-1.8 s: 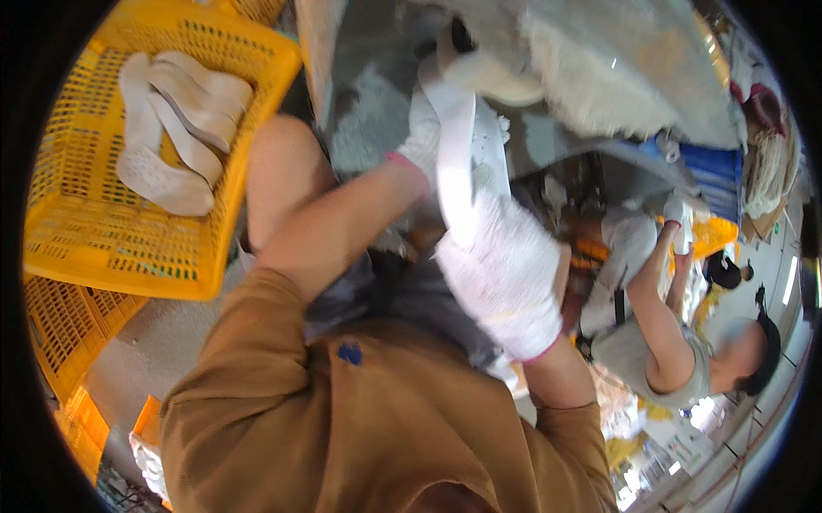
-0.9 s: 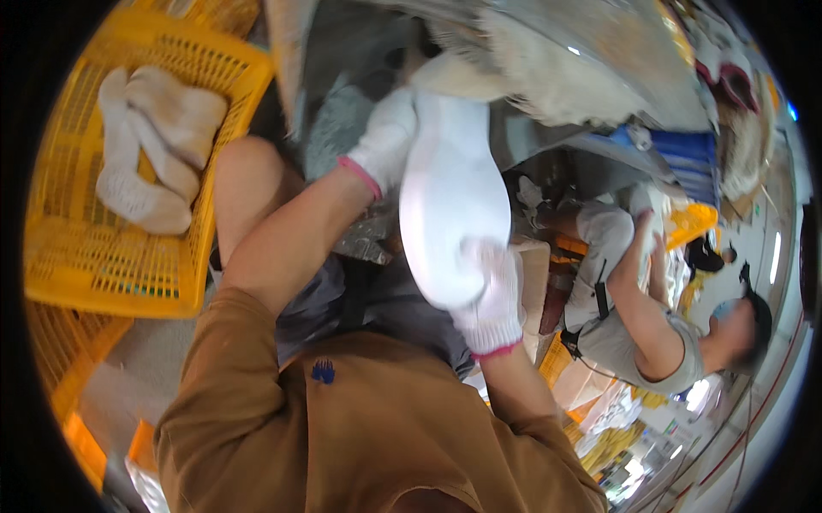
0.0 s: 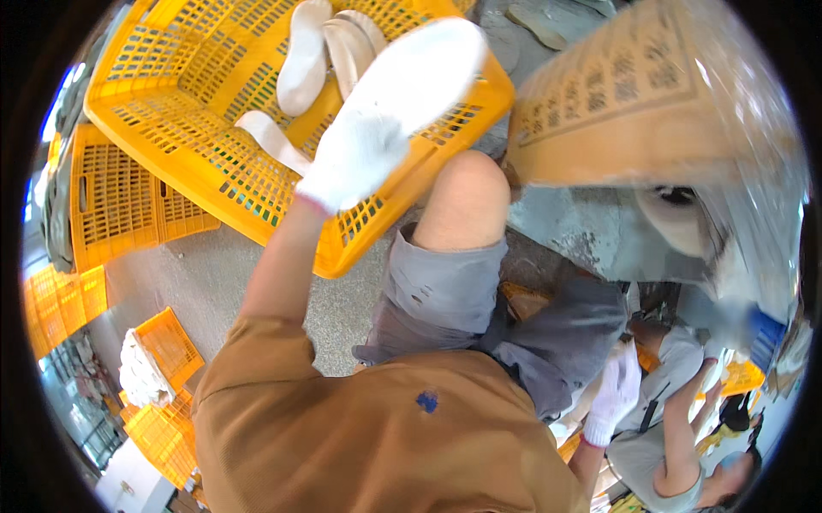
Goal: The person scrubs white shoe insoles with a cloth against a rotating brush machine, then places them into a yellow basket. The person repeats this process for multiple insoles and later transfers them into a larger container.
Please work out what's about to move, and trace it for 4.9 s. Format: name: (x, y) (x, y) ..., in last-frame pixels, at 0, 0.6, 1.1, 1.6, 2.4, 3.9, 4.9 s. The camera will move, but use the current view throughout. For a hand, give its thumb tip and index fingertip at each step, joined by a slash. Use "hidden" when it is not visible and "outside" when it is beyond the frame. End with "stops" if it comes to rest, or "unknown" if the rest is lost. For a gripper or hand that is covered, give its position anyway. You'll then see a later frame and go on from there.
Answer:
white perforated insole: (405, 87) (632, 335) (658, 263) (606, 245) (641, 233) (631, 223) (621, 241)
left hand: (396, 147)/(386, 143) (584, 317)/(599, 292) (644, 209)/(643, 207) (588, 251)/(593, 176) (617, 199)/(593, 165) (631, 212)/(630, 198) (612, 154)/(620, 169)
right hand: (604, 369)/(624, 346) (633, 396)/(639, 382) (655, 314)/(668, 298) (671, 228)/(665, 227) (684, 255)/(681, 247) (633, 234)/(637, 225) (586, 292)/(623, 277)

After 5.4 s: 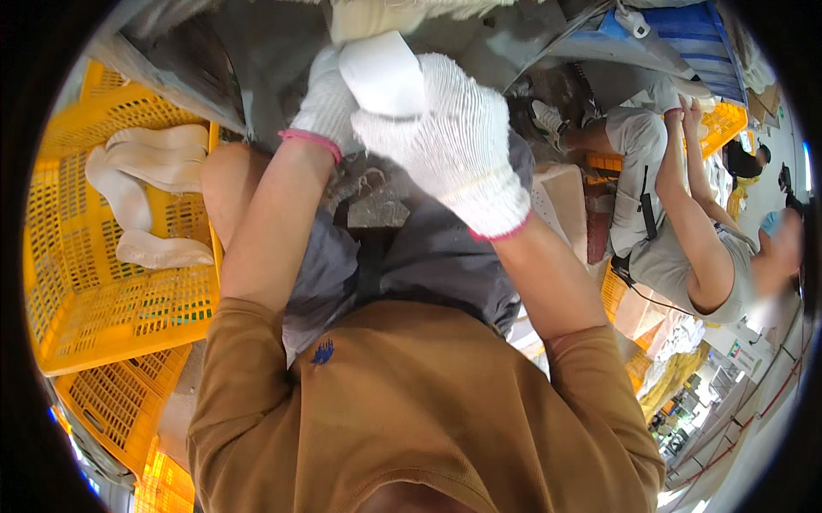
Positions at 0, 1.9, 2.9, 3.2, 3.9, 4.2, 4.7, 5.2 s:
white perforated insole: (154, 168) hidden (107, 271) (178, 437) (374, 272) (542, 167) (468, 44) (410, 105)
white perforated insole: (159, 153) hidden (209, 195) (149, 237) (143, 255) (188, 240) stops
left hand: (349, 42)/(384, 42) (442, 137)/(441, 132) (160, 278)/(155, 267) (144, 346)/(129, 325) (117, 220)/(119, 211) (402, 134)/(382, 109) (374, 38)/(372, 45) (382, 127)/(346, 80)
right hand: (369, 123)/(403, 85) (520, 239)/(538, 239) (318, 289)/(321, 119) (310, 300)/(304, 151) (487, 248)/(477, 221) (557, 253)/(564, 228) (498, 72)/(500, 58) (454, 28)/(456, 19)

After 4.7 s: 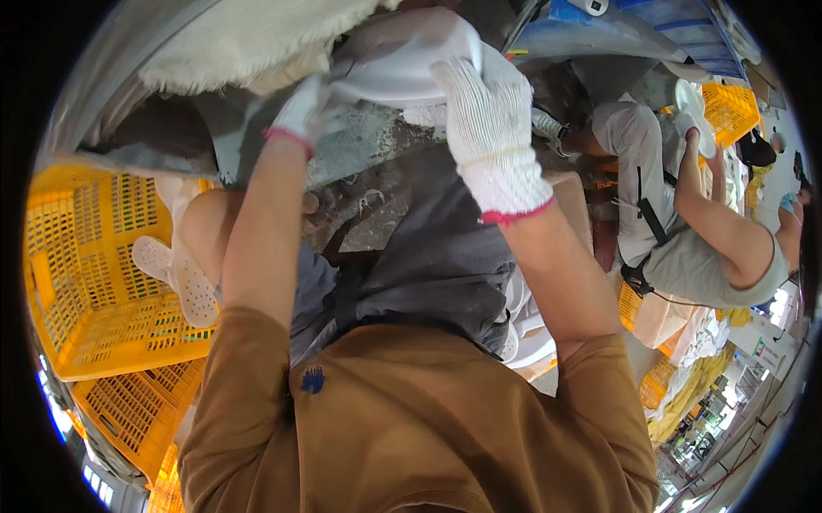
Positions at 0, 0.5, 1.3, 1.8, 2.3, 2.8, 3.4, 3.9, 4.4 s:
white perforated insole: (405, 62) (351, 140) (378, 75) (449, 77) (344, 110) (347, 84) (366, 177) (343, 107) (354, 98)
left hand: (338, 66)/(342, 71) (341, 157)/(311, 112) (339, 92)/(310, 83) (428, 66)/(424, 81) (323, 64)/(350, 57) (328, 60)/(355, 47) (308, 47)/(355, 35) (320, 40)/(366, 47) (323, 68)/(377, 56)
right hand: (440, 85)/(441, 70) (405, 45)/(409, 34) (424, 40)/(452, 24) (464, 174)/(433, 118) (346, 157)/(332, 119) (320, 97)/(335, 87) (327, 202)/(336, 154) (331, 162)/(354, 115) (312, 143)/(342, 78)

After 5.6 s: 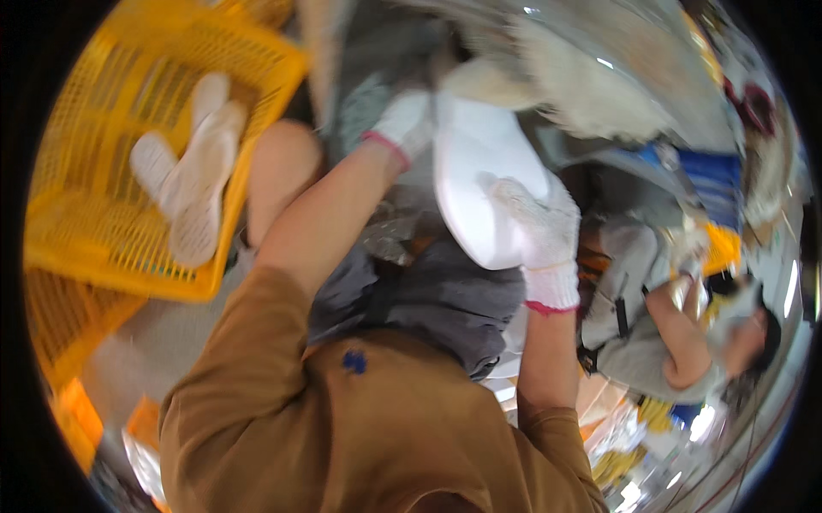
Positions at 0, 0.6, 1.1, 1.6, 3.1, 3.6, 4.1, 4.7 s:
white perforated insole: (203, 199) (188, 197) (464, 323) (516, 258) (506, 124) (541, 174) (461, 143) (466, 124)
left hand: (453, 105)/(453, 107) (176, 182)/(168, 172) (413, 317)/(400, 300) (504, 185)/(502, 171) (467, 102)/(443, 88) (532, 147)/(529, 146) (453, 113)/(452, 110) (461, 92)/(484, 97)
right hand: (498, 204)/(514, 181) (525, 336)/(546, 324) (560, 314)/(572, 289) (511, 335)/(539, 317) (548, 132)/(559, 125) (511, 236)/(515, 188) (451, 181)/(463, 138) (448, 131)/(463, 119)

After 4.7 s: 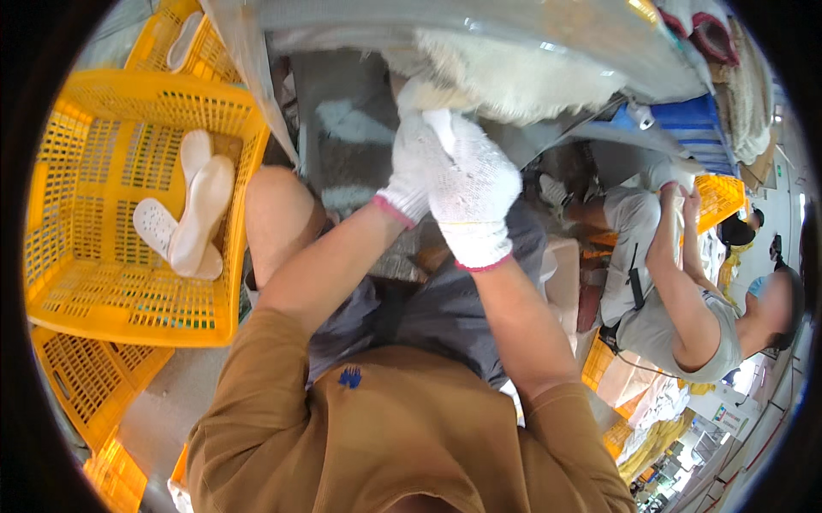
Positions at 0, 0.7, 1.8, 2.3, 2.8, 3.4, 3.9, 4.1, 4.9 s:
white perforated insole: (439, 128) (448, 217) (429, 143) (434, 122) (445, 212) (468, 230) (440, 184) (431, 206) hidden
left hand: (430, 99)/(454, 98) (410, 101)/(450, 116) (400, 125)/(387, 122) (396, 106)/(424, 97) (408, 104)/(433, 101) (400, 120)/(434, 123) (378, 100)/(394, 102) (367, 101)/(397, 102) (198, 190)/(185, 183)
right hand: (423, 139)/(435, 124) (423, 310)/(459, 246) (401, 182)/(437, 159) (401, 149)/(419, 134) (417, 222)/(425, 164) (506, 284)/(520, 247) (439, 182)/(460, 138) (449, 244)/(486, 183) (543, 318)/(540, 321)

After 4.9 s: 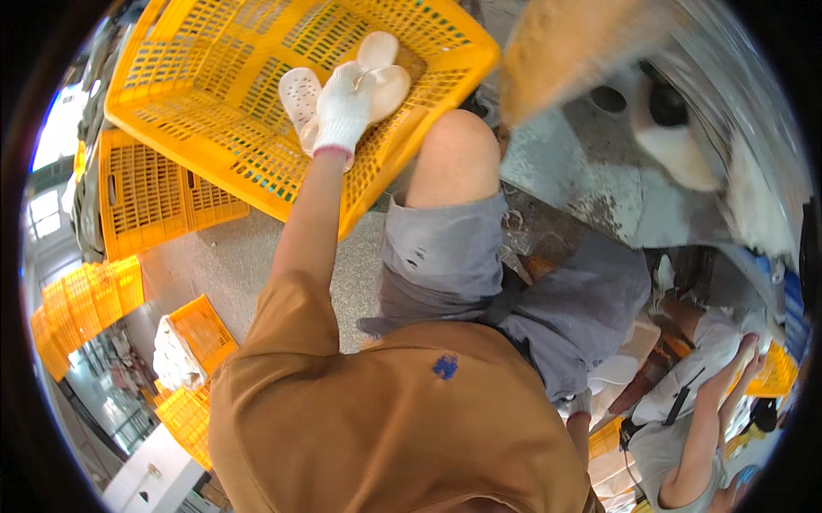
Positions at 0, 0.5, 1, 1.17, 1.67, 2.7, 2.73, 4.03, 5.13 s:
white perforated insole: (360, 105) (363, 63) (635, 297) (665, 292) (626, 188) (618, 231) (629, 239) (606, 250) (621, 159)
left hand: (373, 86)/(361, 73) (366, 116)/(365, 96) (652, 233)/(650, 232) (663, 198)/(671, 201) (597, 176)/(570, 112) (645, 215)/(619, 203) (647, 227)/(623, 219) (651, 179)/(639, 154) (625, 132)/(626, 141)
right hand: (590, 379)/(585, 380) (621, 322)/(639, 287) (614, 384)/(644, 369) (652, 356)/(686, 345) (698, 193)/(696, 196) (700, 197)/(700, 200) (710, 198)/(706, 202) (632, 169)/(646, 165) (603, 193)/(634, 190)

